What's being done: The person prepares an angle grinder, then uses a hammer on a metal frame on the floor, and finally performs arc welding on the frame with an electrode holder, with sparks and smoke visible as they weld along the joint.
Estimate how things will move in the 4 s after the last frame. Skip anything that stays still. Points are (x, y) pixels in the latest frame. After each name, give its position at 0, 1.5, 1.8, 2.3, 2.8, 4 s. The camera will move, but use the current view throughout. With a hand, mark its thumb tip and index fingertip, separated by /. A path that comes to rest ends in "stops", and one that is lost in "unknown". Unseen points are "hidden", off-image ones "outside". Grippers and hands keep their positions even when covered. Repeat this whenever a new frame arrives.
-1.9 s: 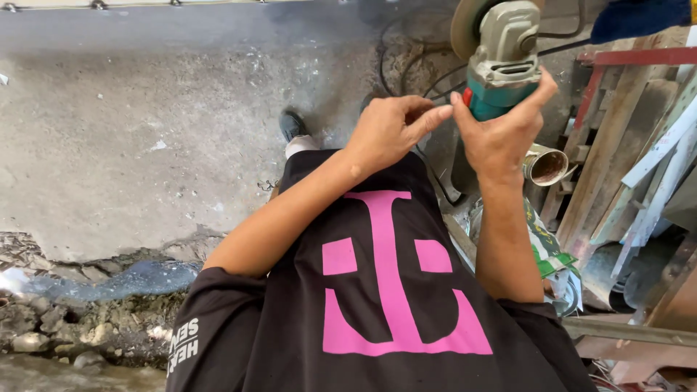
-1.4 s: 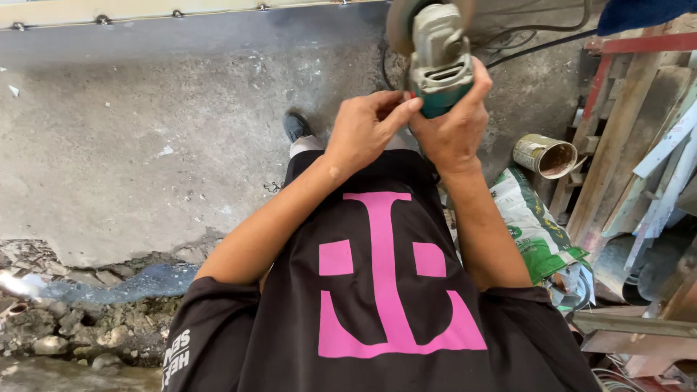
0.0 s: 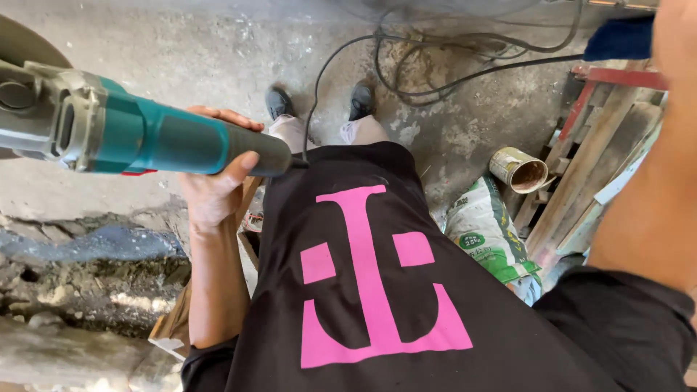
teal corded angle grinder: (125, 131) (136, 154) (151, 155) (173, 164) (189, 167) (192, 164)
yellow-handled hammer: hidden (523, 53) (536, 65) (556, 67) (589, 55) (635, 49)
left hand: (260, 162)/(219, 119) (243, 166)/(210, 135) (251, 166)/(222, 139) (268, 173)/(239, 146) (276, 172)/(249, 146) (279, 170)/(251, 145)
right hand: (657, 56)/(671, 36) (494, 83)/(531, 57) (518, 81)/(555, 54) (541, 82)/(577, 54) (577, 81)/(614, 56) (634, 77)/(663, 41)

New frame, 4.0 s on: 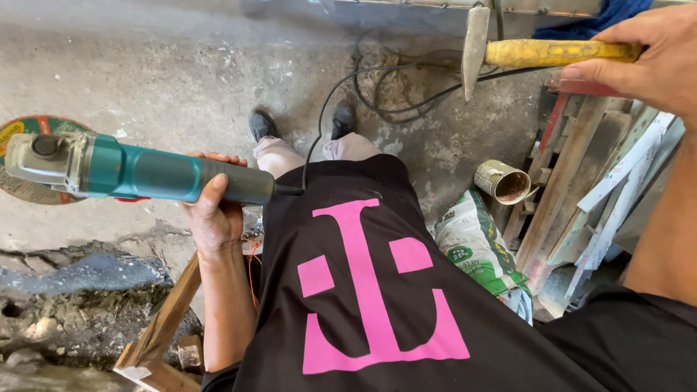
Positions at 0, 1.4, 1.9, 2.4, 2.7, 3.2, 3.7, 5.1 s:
teal corded angle grinder: (131, 172) (137, 154) (77, 171) (24, 168) (7, 169) (3, 179) outside outside
yellow-handled hammer: (566, 52) (472, 87) (355, 57) (321, 52) (301, 55) (247, 54) (204, 49) (58, 49)
left hand: (224, 178)/(198, 154) (229, 168)/(205, 149) (177, 174)/(155, 154) (103, 170)/(95, 154) (82, 166)/(77, 151) (69, 173)/(71, 159) (53, 176)/(59, 163) (13, 178)/(22, 169)
right hand: (569, 79)/(591, 44) (455, 86)/(467, 94) (348, 49)/(366, 64) (320, 49)/(330, 56) (299, 36)/(309, 51) (235, 28)/(253, 47) (192, 35)/(208, 48) (32, 61)/(83, 45)

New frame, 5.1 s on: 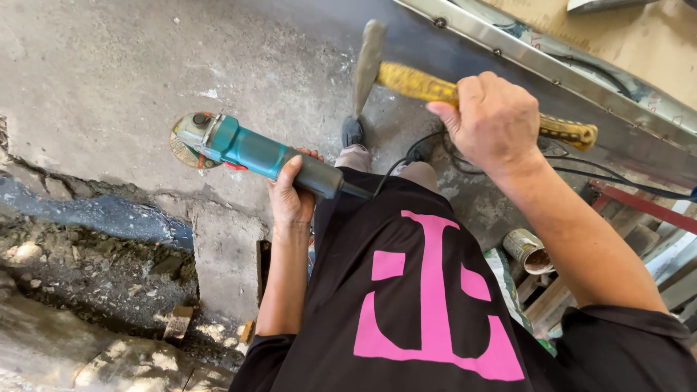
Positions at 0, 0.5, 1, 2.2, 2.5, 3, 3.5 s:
teal corded angle grinder: (251, 151) (246, 150) (243, 156) (235, 172) (222, 157) hidden hidden
yellow-handled hammer: (457, 96) (422, 75) (385, 59) (362, 8) (401, 80) (635, 142) (661, 132)
left hand: (299, 161)/(293, 151) (293, 159)/(292, 149) (289, 163)/(290, 156) (279, 174)/(282, 168) (282, 167)/(280, 156) unknown
right hand: (432, 97)/(474, 98) (393, 78)/(438, 75) (353, 69)/(399, 63) (317, 44)/(370, 40) (375, 90)/(408, 90) (649, 150)/(600, 163) (628, 153)/(625, 149)

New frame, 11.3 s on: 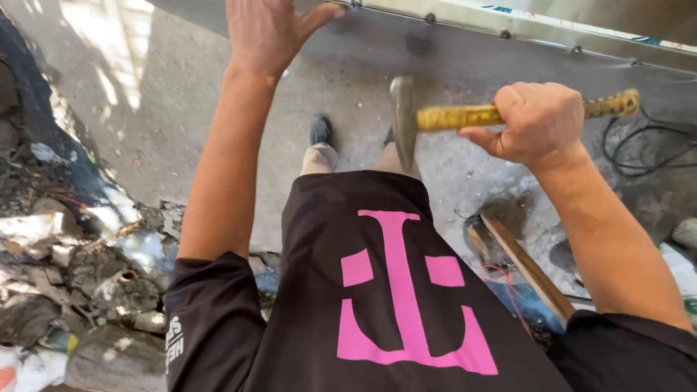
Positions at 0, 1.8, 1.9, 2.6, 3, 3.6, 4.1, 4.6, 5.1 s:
yellow-handled hammer: (495, 114) (393, 66) (381, 69) (344, 50) (309, 52) (248, 50) (217, 36) (135, 48) (91, 92)
right hand: (462, 125)/(516, 112) (353, 87)/(408, 81) (345, 84)/(399, 78) (300, 72)/(357, 63) (275, 69)/(332, 61) (216, 56)/(274, 54) (178, 42)/(239, 41) (111, 42)/(136, 55) (93, 73)/(106, 75)

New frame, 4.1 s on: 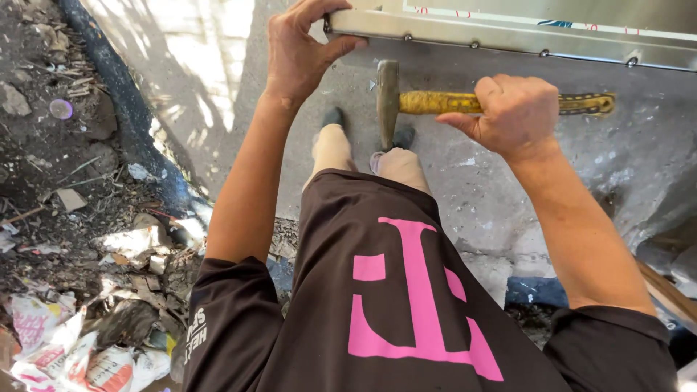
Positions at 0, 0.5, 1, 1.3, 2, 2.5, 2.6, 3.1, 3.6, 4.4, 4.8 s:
yellow-handled hammer: (481, 103) (390, 115) (348, 157) (228, 100) (230, 72) (284, 82) (294, 86) (339, 77) (413, 86) (472, 109) (486, 97)
left hand: (363, 41)/(342, 5) (353, 13)/outside (354, 21)/outside (353, 33)/outside (362, 28)/(356, 30) (373, 3)/(355, 11) outside/(376, 18) (382, 31)/(418, 6) (407, 32)/outside (495, 39)/(526, 10) (506, 38)/(535, 6)
right hand: (441, 110)/(497, 106) (377, 113)/(381, 119) (353, 140)/(357, 139) (223, 89)/(243, 87) (235, 70)/(232, 56) (286, 71)/(272, 59) (295, 82)/(280, 68) (347, 70)/(326, 60) (423, 81)/(395, 72) (484, 99)/(454, 90) (496, 94)/(464, 81)

